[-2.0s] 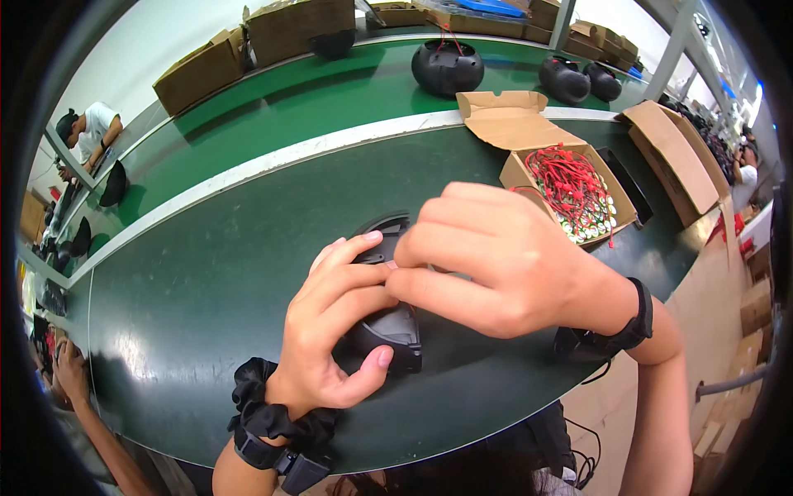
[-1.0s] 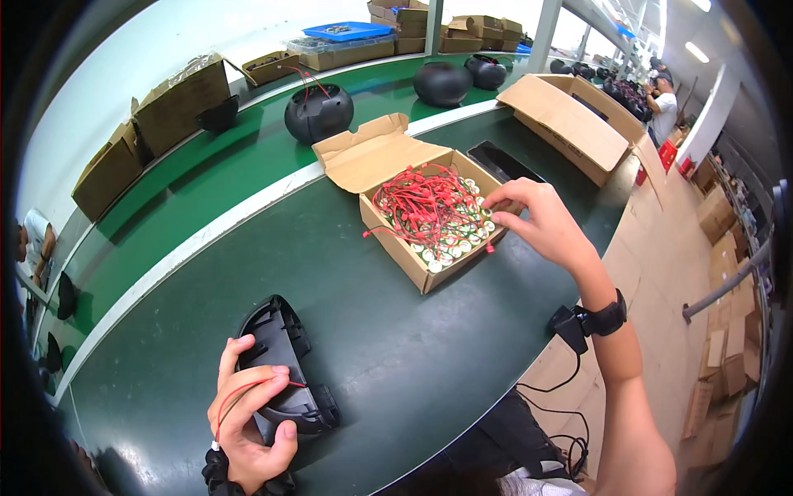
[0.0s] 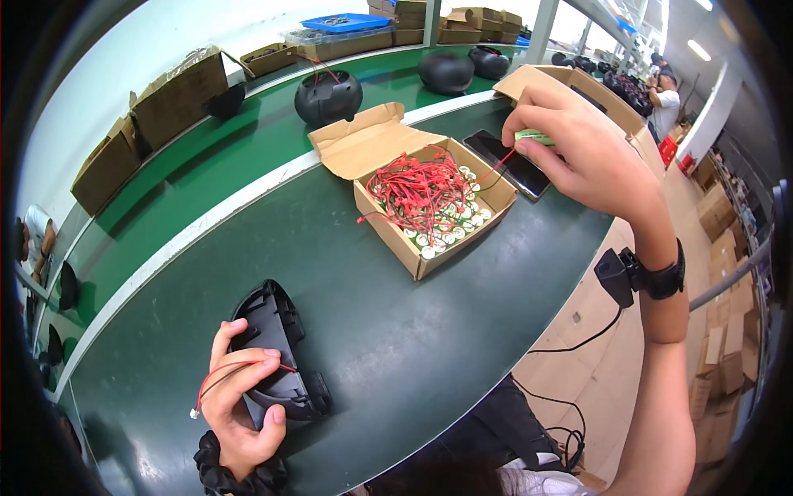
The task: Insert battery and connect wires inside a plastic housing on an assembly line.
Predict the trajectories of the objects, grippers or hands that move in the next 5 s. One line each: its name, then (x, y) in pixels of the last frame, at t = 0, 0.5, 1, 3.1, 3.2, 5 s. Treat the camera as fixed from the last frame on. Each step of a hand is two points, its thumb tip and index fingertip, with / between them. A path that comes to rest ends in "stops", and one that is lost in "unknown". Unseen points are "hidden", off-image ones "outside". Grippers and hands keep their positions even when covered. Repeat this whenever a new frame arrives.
black housing half with white-plug wire: (279, 351) (275, 357) (277, 362) (296, 374) (299, 373) (343, 433)
green battery with red lead: (533, 138) (533, 177) (304, 300) (315, 331) (317, 330) hidden
left hand: (286, 406)/(275, 364) (285, 410)/(268, 362) (303, 431)/(278, 384) (324, 449)/(308, 403) (325, 449)/(309, 403) (363, 457)/(363, 406)
right hand: (521, 156)/(518, 153) (533, 146)/(513, 132) (324, 294)/(319, 286) (319, 335)/(297, 307) (321, 328)/(300, 302) (323, 374)/(322, 360)

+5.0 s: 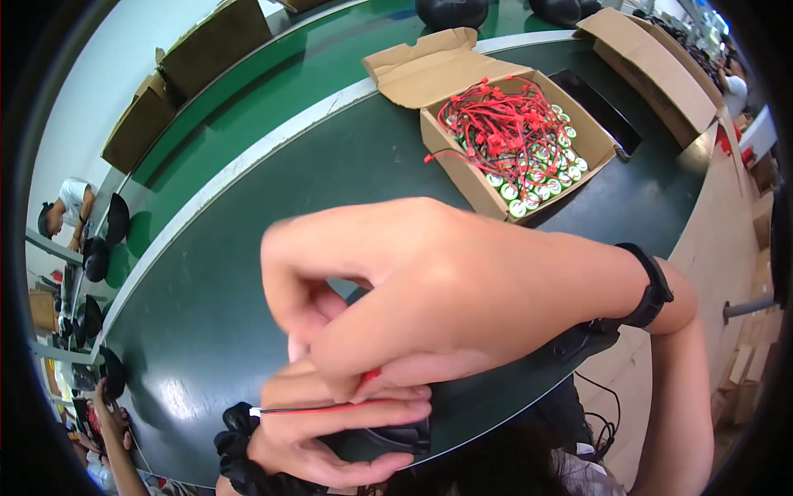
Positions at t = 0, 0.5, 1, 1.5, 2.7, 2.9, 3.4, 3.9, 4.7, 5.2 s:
black housing half with white-plug wire: (384, 428) (393, 352) (401, 350) (441, 298) (463, 278) (480, 300) (496, 314) (517, 310) (515, 304) (538, 297)
green battery with red lead: hidden (433, 309) (430, 306) (450, 277) (482, 251) (483, 239) (500, 256) (544, 248) (536, 251) hidden
black plastic housing half: hidden hidden hidden (693, 66) (672, 65) (689, 35) (644, 323) (560, 271) (543, 273) (566, 309)
left hand: (402, 453)/(412, 402) (427, 458)/(436, 400) (427, 458)/(428, 391) (462, 413)/(446, 367) (524, 370)/(515, 339) (519, 368)/(506, 331) (512, 387)/(508, 354) (530, 378)/(536, 340) (520, 384)/(519, 347) (541, 392)/(556, 350)
right hand: (367, 372)/(367, 357) (444, 320)/(382, 285) (459, 313)/(406, 268) (706, 39)/(705, 30) (684, 74)/(686, 51) (704, 47)/(700, 27) (725, 296)/(688, 260) (594, 243)/(570, 215) (612, 253)/(585, 189) (587, 281)/(555, 208)

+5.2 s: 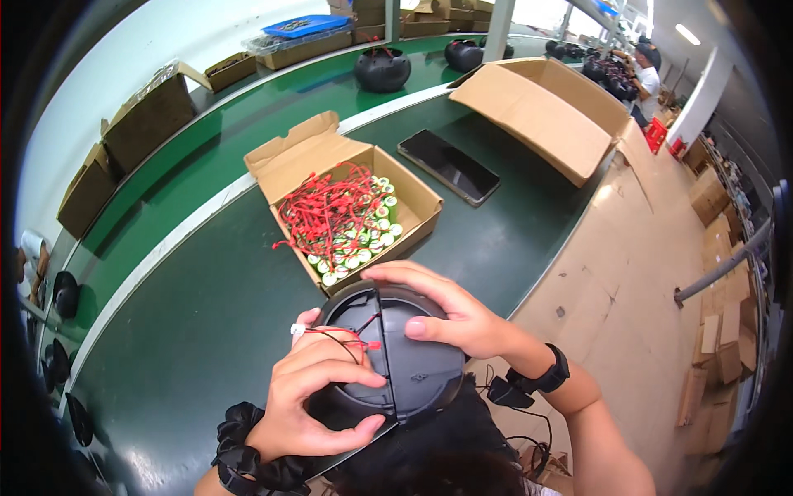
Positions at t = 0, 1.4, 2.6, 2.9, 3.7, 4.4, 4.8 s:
black plastic housing half: (424, 353) (427, 358) (427, 370) (418, 365) (426, 370) (433, 379) (428, 380)
left hand: (380, 422)/(374, 387) (378, 435)/(372, 400) (412, 434)/(309, 315) (404, 429)/(325, 308) (402, 429)/(338, 301) (406, 438)/(351, 311) (402, 436)/(349, 311)
right hand: (397, 331)/(373, 274) (419, 298)/(358, 288) (460, 345)/(397, 267) (429, 341)/(393, 281) (387, 332)/(381, 320) (349, 302)/(343, 301) (354, 307)/(350, 309)

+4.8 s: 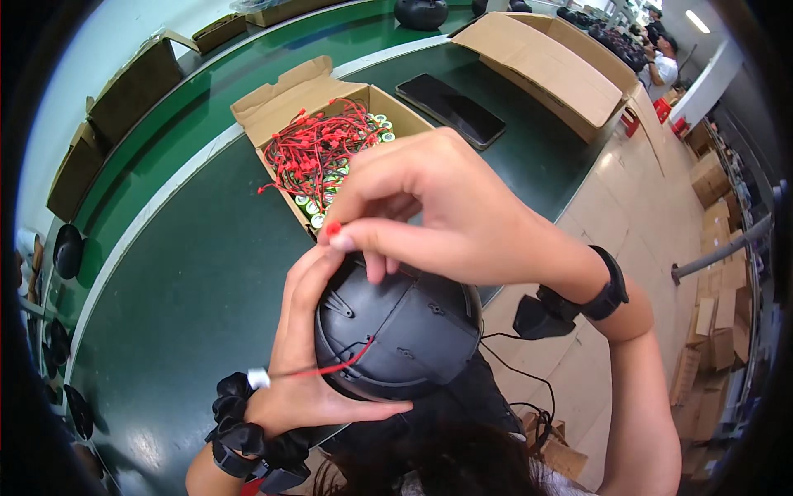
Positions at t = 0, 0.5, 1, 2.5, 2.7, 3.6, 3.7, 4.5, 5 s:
black housing half with white-plug wire: (359, 310) (360, 300) (357, 306) (356, 292) (342, 207) (173, 144) (176, 142) (195, 118) (195, 118)
black plastic housing half: (431, 337) (433, 333) (428, 337) (438, 310) (462, 259) (191, 122) (195, 121) (216, 98) (216, 98)
left hand: (404, 402)/(343, 251) (406, 402)/(346, 247) (400, 409)/(345, 253) (377, 403)/(292, 258) (281, 374)/(222, 289) (194, 295)/(194, 292) (199, 296)/(198, 294) (246, 305)/(236, 298) unknown
right hand: (348, 244)/(343, 246) (389, 192)/(374, 167) (460, 274)/(378, 228) (478, 211)/(384, 199) (451, 125)/(353, 123) (187, 104)/(197, 99) (189, 102)/(199, 92) (106, 322)/(103, 321) (87, 340)/(83, 346)

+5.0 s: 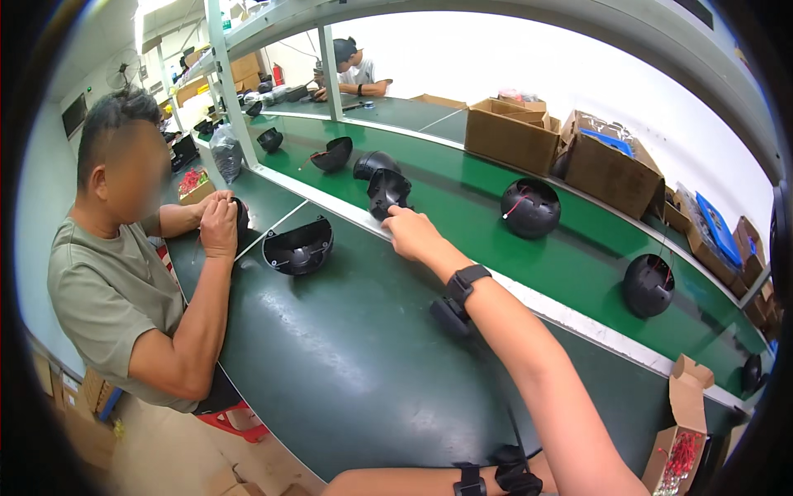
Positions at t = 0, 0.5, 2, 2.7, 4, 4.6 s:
black plastic housing half: (389, 195) (367, 251) stops
left hand: (239, 207)/(241, 203) (583, 478)/(597, 466) (560, 444)/(556, 441) (563, 456)/(560, 452) (563, 446)/(560, 444) (559, 445)/(557, 442)
right hand: (398, 239)/(384, 229) (414, 297)/(400, 286) unknown

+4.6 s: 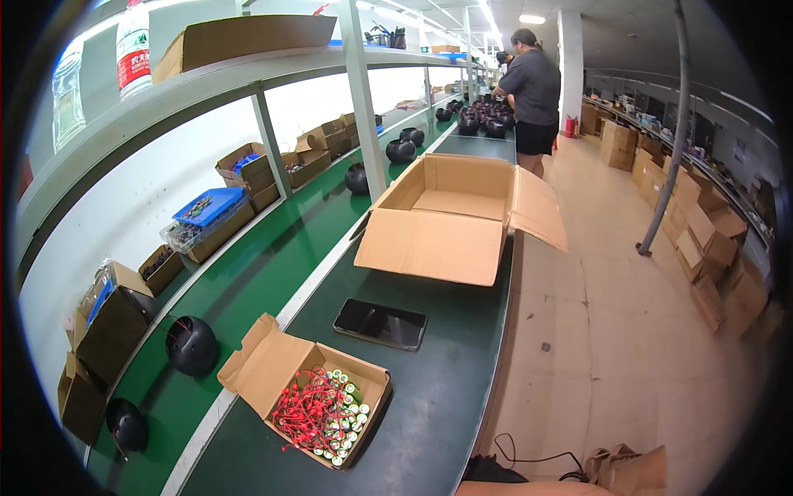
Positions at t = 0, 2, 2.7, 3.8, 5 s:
right hand: (436, 454)/(431, 447) (426, 462)/(423, 453) (418, 472)/(414, 463) unknown

